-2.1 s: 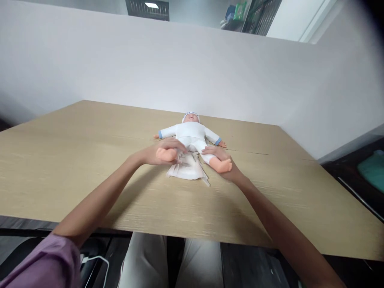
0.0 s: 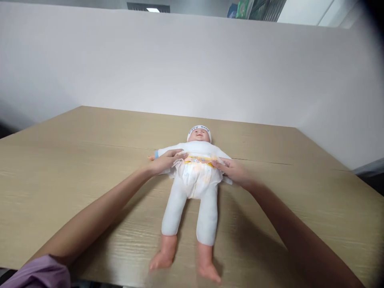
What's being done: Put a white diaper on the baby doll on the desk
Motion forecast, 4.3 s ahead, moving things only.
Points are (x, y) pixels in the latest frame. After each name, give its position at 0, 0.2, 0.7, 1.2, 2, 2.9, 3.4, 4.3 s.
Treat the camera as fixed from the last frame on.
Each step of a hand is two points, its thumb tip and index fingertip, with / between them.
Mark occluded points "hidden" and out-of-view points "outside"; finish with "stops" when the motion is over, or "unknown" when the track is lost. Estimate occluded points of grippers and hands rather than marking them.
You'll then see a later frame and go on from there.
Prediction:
left hand: (189, 153)/(187, 159) (184, 146)/(182, 148) (219, 173)/(215, 163) (218, 176)/(212, 162) (215, 172)/(213, 156) (164, 169)/(156, 175) (175, 154)/(168, 165) (185, 164)/(180, 160)
right hand: (211, 161)/(209, 165) (220, 162)/(222, 162) (226, 178)/(231, 180) (230, 174)/(233, 182) (216, 183)/(214, 161) (175, 167)/(179, 165) (174, 168)/(180, 161) (198, 159)/(199, 162)

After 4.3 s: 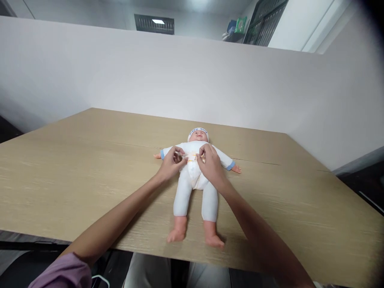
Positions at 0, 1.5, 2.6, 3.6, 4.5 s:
baby doll in white outfit: (197, 163) (197, 163) (197, 163) outside outside
white diaper with orange print: (196, 172) (197, 171) (197, 171) outside outside
left hand: (189, 158)/(184, 156) (193, 182)/(187, 178) (186, 176)/(187, 176) outside/(170, 275) outside
right hand: (199, 154)/(200, 156) (201, 186)/(206, 182) (211, 185)/(211, 184) (255, 243)/(242, 218) outside

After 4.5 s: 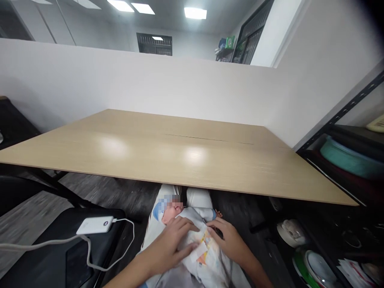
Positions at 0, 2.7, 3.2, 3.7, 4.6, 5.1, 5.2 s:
baby doll in white outfit: (201, 244) (183, 240) (184, 240) (184, 240) (172, 248) (200, 198) (201, 189)
white diaper with orange print: (207, 258) (200, 199) (201, 198) stops
left hand: (195, 251)/(199, 235) (217, 286)/(215, 252) (212, 283)/(216, 252) (213, 287)/(215, 252) unknown
right hand: (210, 229)/(205, 231) (213, 216)/(217, 205) unknown

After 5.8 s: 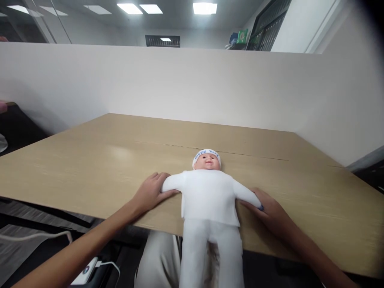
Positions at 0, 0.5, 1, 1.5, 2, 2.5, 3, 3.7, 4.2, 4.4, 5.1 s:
baby doll in white outfit: (210, 212) (204, 155) (206, 145) (206, 144) (206, 144) (206, 144) (206, 144) (206, 144) (206, 144) (206, 144) (205, 137)
white diaper with orange print: (212, 264) (212, 264) (212, 264) (212, 264) (212, 264) outside outside (208, 249) (204, 226) (206, 240) (208, 217)
left hand: (177, 191)/(171, 181) (183, 148)/(177, 143) (178, 143)/(175, 138) (177, 143)/(174, 139) (202, 271)/(202, 274) (224, 278)/(220, 286) outside (198, 276)/(198, 270) (183, 189)/(194, 176) (192, 184)/(216, 169) (224, 152)/(229, 144)
right hand: (244, 200)/(244, 197) (229, 155)/(229, 152) (228, 147)/(230, 143) (230, 153)/(237, 141) (251, 274)/(253, 268) (232, 287)/(230, 278) unknown

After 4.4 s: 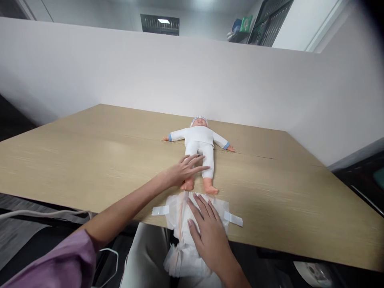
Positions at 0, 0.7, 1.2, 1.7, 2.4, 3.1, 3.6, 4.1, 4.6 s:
baby doll in white outfit: (199, 142) (197, 136) (199, 132) (196, 136) (197, 142) (197, 142) (197, 142) (197, 137) (196, 151)
white diaper with orange print: (192, 232) (196, 211) (195, 186) (194, 166) (194, 166) (194, 166) (196, 159) (197, 143) (196, 159)
left hand: (183, 180)/(206, 168) (212, 153)/(218, 145) (208, 131)/(213, 123) (209, 146)/(213, 138) (172, 175)/(186, 167) (171, 167)/(187, 169) (187, 161)/(187, 161) (192, 128)/(193, 133) (187, 141)/(190, 150)
right hand: (193, 220)/(187, 200) (193, 194)/(189, 179) unknown

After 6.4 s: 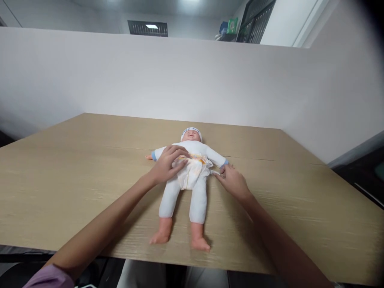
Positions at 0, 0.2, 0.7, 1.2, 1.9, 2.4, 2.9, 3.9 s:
white diaper with orange print: (190, 172) (190, 173) (188, 173) (187, 173) (187, 171) (182, 171) stops
left hand: (187, 160)/(189, 158) (208, 163)/(207, 162) (206, 166)/(209, 157) (207, 172)/(208, 158) (168, 171)/(174, 165) (164, 165)/(159, 167) (162, 156)/(157, 166) (169, 167)/(173, 170)
right hand: (216, 173)/(221, 174) (215, 174)/(222, 175) (215, 171)/(221, 177) (200, 158)/(206, 163) (204, 173)/(200, 160) (172, 160)/(176, 158) (173, 162)/(179, 158) (181, 170)/(184, 171)

